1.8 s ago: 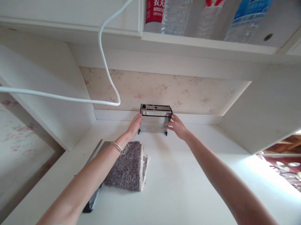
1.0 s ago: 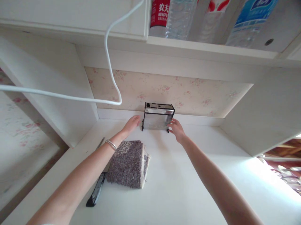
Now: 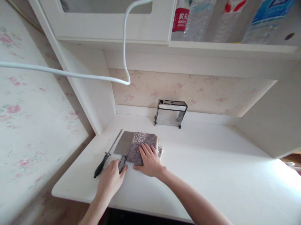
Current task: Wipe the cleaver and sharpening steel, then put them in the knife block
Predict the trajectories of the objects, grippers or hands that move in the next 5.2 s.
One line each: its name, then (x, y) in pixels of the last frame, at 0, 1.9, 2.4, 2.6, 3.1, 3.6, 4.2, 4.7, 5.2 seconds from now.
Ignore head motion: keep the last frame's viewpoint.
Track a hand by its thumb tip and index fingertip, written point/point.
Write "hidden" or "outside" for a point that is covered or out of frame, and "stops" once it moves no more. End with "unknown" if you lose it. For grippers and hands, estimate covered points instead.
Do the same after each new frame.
cleaver with dark handle: (126, 148) (176, 148) (176, 158) (174, 162) (172, 154) (174, 143) (170, 160) (176, 168) (179, 152)
folded gray-purple cloth: (143, 148) (169, 167) (175, 167) (182, 161) (211, 156) (168, 166) (177, 162) (193, 150) (217, 167)
left hand: (125, 166)/(121, 163) (168, 193)/(168, 174) (158, 196)/(164, 187) (155, 193)/(160, 189) (158, 181)/(157, 172) (157, 172)/(161, 184) (156, 173)/(159, 180) (157, 175)/(159, 184) (165, 166)/(165, 163)
right hand: (135, 167)/(138, 148) (172, 166)/(170, 161) (179, 159)/(176, 159) (187, 151)/(183, 153) (223, 151)/(214, 148) (174, 163)/(170, 160) (179, 153)/(178, 151) (195, 144)/(194, 143) (230, 163)/(226, 159)

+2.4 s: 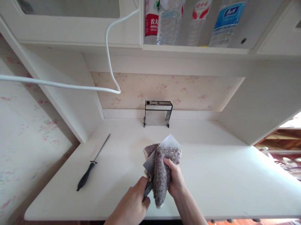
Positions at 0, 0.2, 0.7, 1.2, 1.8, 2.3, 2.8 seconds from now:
cleaver with dark handle: (157, 157) (156, 162) (151, 155) (153, 143) (150, 160) (156, 167) (160, 151)
folded gray-purple cloth: (163, 166) (170, 159) (196, 150) (156, 166) (165, 161) (179, 147) (202, 160)
left hand: (144, 198)/(151, 188) (142, 195)/(147, 190) (144, 183)/(143, 174) (143, 174)/(147, 186) (142, 175)/(146, 182) (143, 177)/(146, 186) (152, 167)/(152, 163)
right hand: (164, 158)/(162, 158) (171, 149)/(168, 151) (203, 145)/(196, 143) (158, 162)/(155, 160) (163, 152)/(164, 150) (179, 141)/(179, 140) (210, 155)/(208, 152)

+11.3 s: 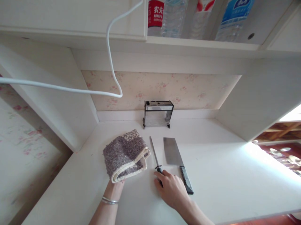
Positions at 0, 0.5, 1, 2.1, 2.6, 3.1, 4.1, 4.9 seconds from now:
cleaver with dark handle: (175, 157) (175, 157) (175, 157) (175, 157) (175, 154) (200, 130) (177, 91) (172, 98)
folded gray-purple cloth: hidden hidden (166, 171) (203, 157) stops
right hand: (158, 178)/(155, 175) (165, 160)/(167, 146) (183, 156)/(182, 143) (198, 180)/(183, 171) (192, 178)/(183, 177) (197, 132)/(199, 130) (192, 81)/(192, 84) (168, 96)/(170, 97)

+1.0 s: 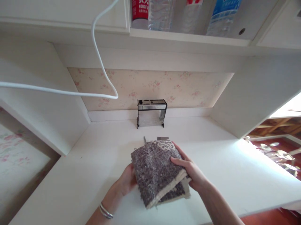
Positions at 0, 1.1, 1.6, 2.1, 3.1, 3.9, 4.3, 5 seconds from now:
cleaver with dark handle: (163, 139) (163, 139) (166, 156) (193, 132) (170, 90) (165, 97) (163, 98) (164, 99)
black-handled sharpening steel: (145, 140) (145, 140) (145, 140) (145, 140) (145, 140) (145, 140) (145, 140) (154, 157)
folded gray-purple cloth: (159, 171) (196, 156) stops
left hand: (142, 158)/(146, 162) (141, 156)/(143, 159) (140, 155)/(143, 159) (141, 155)/(142, 158) (140, 153)/(142, 157) (139, 152)/(142, 156) (141, 155)/(145, 159) (154, 158)/(159, 164)
right hand: (174, 157)/(173, 143) (189, 180)/(175, 171) (183, 178)/(175, 178) (189, 131)/(191, 130) (184, 79)/(184, 82) (161, 95)/(163, 96) (161, 99)/(163, 96) (176, 133)/(175, 134)

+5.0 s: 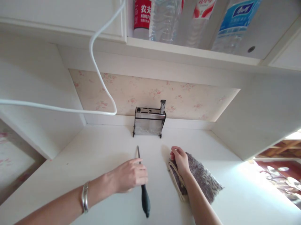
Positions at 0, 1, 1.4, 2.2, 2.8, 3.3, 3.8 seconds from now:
black and steel knife block: (149, 123) (149, 123) (149, 123) (149, 123) (149, 123) (175, 127) (182, 132)
black-handled sharpening steel: (142, 180) (140, 91) (153, 91) (152, 106) stops
left hand: (142, 180)/(147, 188) (145, 90)/(142, 88) (157, 91)/(154, 90) (152, 108)/(149, 107) (136, 114)/(141, 116) (162, 119)/(166, 119) (171, 130)/(172, 127)
right hand: (173, 149)/(172, 149) (172, 149)/(171, 149) (172, 150)/(170, 150) (169, 147)/(168, 147) (166, 113)/(162, 114) (195, 118)/(192, 118) (203, 126)/(202, 123)

